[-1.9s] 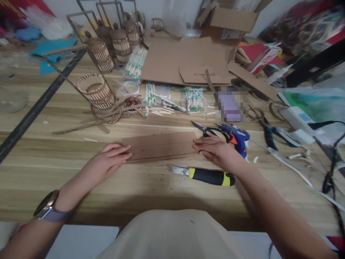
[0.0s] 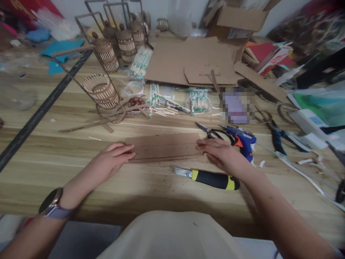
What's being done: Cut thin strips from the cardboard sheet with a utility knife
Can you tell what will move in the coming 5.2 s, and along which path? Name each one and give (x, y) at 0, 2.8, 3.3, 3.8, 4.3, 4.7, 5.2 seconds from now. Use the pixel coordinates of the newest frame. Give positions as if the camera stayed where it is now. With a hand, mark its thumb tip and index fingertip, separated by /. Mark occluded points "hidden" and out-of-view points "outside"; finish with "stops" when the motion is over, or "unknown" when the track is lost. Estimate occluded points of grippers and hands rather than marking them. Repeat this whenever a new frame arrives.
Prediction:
black and clear pen: (177, 106) (217, 166) (206, 158) (208, 160) (207, 166) (202, 165) (242, 160)
left hand: (124, 158)/(134, 156) (165, 151)/(187, 149) (161, 151)/(189, 152) stops
right hand: (207, 152)/(195, 150) (203, 154)/(198, 153) (202, 153)/(196, 155) (200, 153)/(193, 148) (186, 160)/(185, 161) (182, 160)/(180, 161) (217, 154)/(216, 157)

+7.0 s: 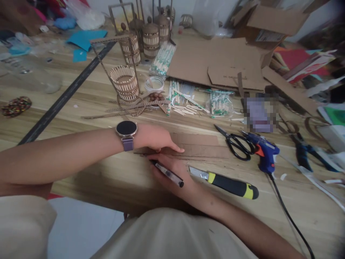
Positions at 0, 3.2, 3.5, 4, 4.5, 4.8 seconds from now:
long narrow cardboard strip: (184, 150) (184, 150) (184, 150) (184, 150) (185, 145) (187, 140)
black and clear pen: (167, 173) (189, 164) (238, 164) (219, 131) (207, 119) (207, 119)
right hand: (154, 167)/(146, 162) (171, 161)/(169, 159) (214, 160)/(212, 163) (222, 134)/(219, 133) (217, 173)/(213, 160) (222, 186)/(216, 176)

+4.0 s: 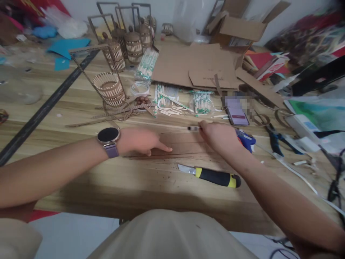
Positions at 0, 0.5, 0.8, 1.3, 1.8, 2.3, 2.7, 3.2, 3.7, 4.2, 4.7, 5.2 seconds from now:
yellow and black utility knife: (210, 175) (210, 175) (209, 175) (212, 160) (208, 160) (204, 178) (211, 159) (203, 177) (200, 168) (188, 169) stops
wide rectangular cardboard piece: (167, 147) (167, 147) (167, 147) (166, 147) (167, 148) (166, 155) (169, 156) (169, 154) stops
long narrow cardboard strip: (171, 149) (172, 144) (173, 139) (174, 137) (174, 137) (174, 137) (175, 135) stops
black and clear pen: (202, 128) (191, 117) stops
left hand: (149, 150)/(171, 150) (162, 145)/(171, 145) (162, 139)/(166, 139) (162, 160)/(159, 147) (162, 160)/(159, 149) (159, 168)/(158, 155) (159, 168)/(158, 154) (161, 168)/(161, 152) (162, 147)/(162, 139) (169, 149)/(170, 131) unknown
right hand: (205, 130)/(203, 130) (203, 167)/(200, 155) (208, 179)/(203, 170) (204, 158)/(204, 162) (202, 156)/(202, 158) (201, 178)/(195, 172) (208, 161)/(199, 153) (198, 180)/(189, 170) (184, 165)/(186, 166) (174, 164)/(171, 156) (177, 165)/(172, 157) unknown

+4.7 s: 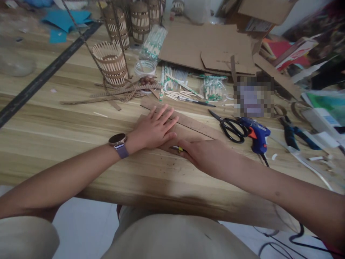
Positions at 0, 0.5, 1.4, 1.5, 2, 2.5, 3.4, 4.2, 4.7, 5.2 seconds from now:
yellow and black utility knife: (195, 155) (194, 155) (193, 153) (193, 153) (193, 154) (193, 154) (197, 157) (202, 160) (209, 162) (215, 165)

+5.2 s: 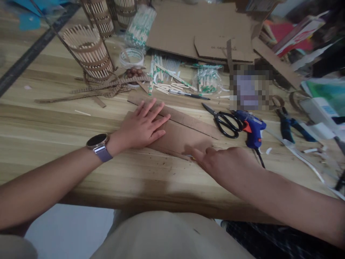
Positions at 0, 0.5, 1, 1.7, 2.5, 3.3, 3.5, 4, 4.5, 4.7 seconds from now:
yellow and black utility knife: (207, 163) (215, 165) (215, 165) (222, 168) (232, 173) (202, 156) (189, 153) (184, 154) (199, 160) (210, 163)
left hand: (163, 132)/(170, 116) (162, 132)/(169, 117) (172, 133)/(181, 114) (178, 138)/(182, 116) (176, 137)/(183, 116) (169, 119)/(173, 104) (166, 114)/(170, 101) (167, 115)/(172, 103) (167, 118)/(172, 102) (167, 118)/(172, 103)
right hand: (219, 160)/(188, 147) (222, 160)/(194, 149) (213, 159)/(196, 150) (217, 161)/(202, 155) (228, 166)/(217, 162) (186, 153)/(193, 151) (173, 150)/(181, 148) (180, 149)/(179, 154) (201, 153)/(191, 153) (206, 156)/(195, 150)

